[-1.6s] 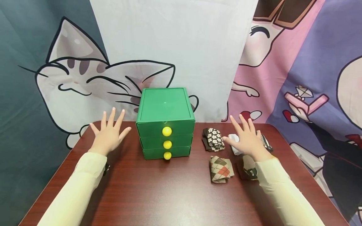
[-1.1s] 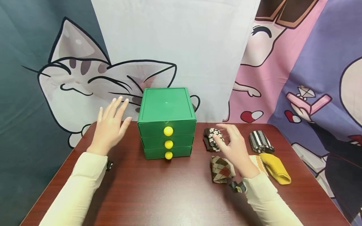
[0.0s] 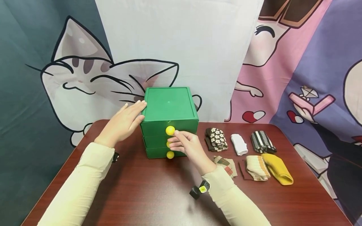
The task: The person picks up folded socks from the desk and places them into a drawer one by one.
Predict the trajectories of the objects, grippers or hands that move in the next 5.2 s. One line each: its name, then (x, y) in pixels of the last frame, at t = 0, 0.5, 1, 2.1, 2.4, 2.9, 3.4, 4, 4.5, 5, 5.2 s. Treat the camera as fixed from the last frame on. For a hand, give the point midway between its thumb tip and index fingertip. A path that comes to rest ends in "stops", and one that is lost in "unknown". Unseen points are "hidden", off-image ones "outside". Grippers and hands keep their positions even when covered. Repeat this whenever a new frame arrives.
green top drawer with yellow knob: (170, 127) (170, 128) (170, 131) (170, 154) (170, 159) (169, 163) stops
right hand: (171, 134) (167, 133) (167, 138) (168, 165) (168, 171) (168, 175) (173, 178) (214, 161) (223, 135) stops

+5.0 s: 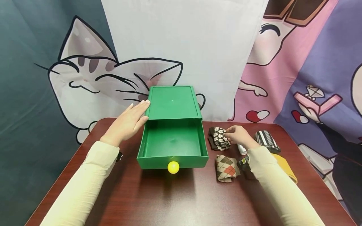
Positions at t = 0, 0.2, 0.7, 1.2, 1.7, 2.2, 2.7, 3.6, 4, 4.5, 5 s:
brown floral folded socks: (219, 138) (219, 138) (218, 139) (218, 139) (219, 138) (221, 131) (223, 124) (218, 112) (197, 114) (176, 127) (164, 136)
right hand: (225, 133) (224, 135) (223, 140) (221, 141) (222, 141) (223, 132) (226, 125) (222, 113) (202, 115) (179, 127) (166, 138)

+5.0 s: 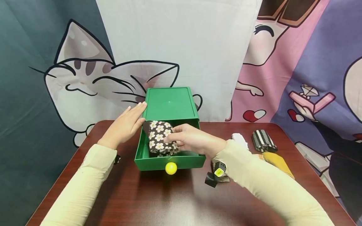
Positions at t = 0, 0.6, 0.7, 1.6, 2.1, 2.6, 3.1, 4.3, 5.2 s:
brown floral folded socks: (161, 137) (155, 143) (155, 143) (160, 143) stops
beige argyle folded socks: (221, 176) (221, 176) (221, 176) (221, 176) (221, 176) (221, 176) (221, 176) (223, 165) (220, 157)
right hand: (163, 140) (163, 140) (164, 140) (191, 125) (216, 131) (226, 148) (227, 158) (223, 165) (223, 153)

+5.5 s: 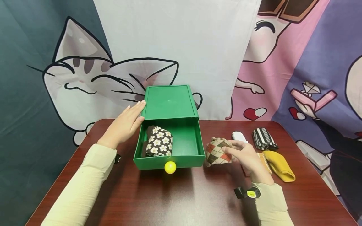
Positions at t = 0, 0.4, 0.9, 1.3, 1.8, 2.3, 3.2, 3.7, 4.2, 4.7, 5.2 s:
green top drawer with yellow knob: (170, 161) (170, 161) (170, 161) (170, 161) (170, 161) (170, 161) (170, 161) (170, 161) (170, 161) (169, 161) (170, 153)
beige argyle folded socks: (219, 151) (220, 143) (216, 127) (199, 124) (185, 131) (184, 132) (182, 138) stops
right hand: (224, 146) (225, 137) (219, 119) (198, 115) (188, 121) (187, 123) (189, 125) (196, 136) (179, 168) (168, 175) (170, 167)

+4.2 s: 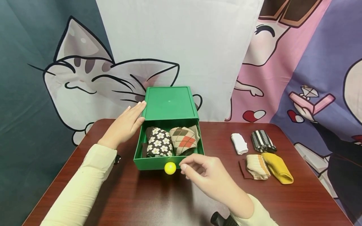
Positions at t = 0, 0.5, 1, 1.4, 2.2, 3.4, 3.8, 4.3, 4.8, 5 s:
green top drawer with yellow knob: (170, 162) (170, 162) (171, 154) (171, 145) (170, 133) (169, 134) (169, 134) (170, 130) (170, 126) (170, 126)
right hand: (180, 169) (169, 176) (170, 168) (170, 157) (169, 143) (172, 127) (173, 135) (169, 136) (169, 130) (169, 130)

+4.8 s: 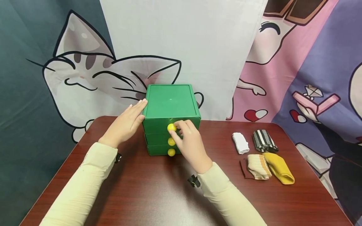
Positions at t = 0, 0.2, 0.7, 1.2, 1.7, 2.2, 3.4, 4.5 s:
green middle drawer with yellow knob: (171, 139) (171, 139) (171, 139) (171, 139) (171, 139) (171, 148) (171, 174) (172, 175)
right hand: (171, 129) (171, 129) (175, 135) (172, 143) (168, 144) (168, 156) (170, 188) (211, 155)

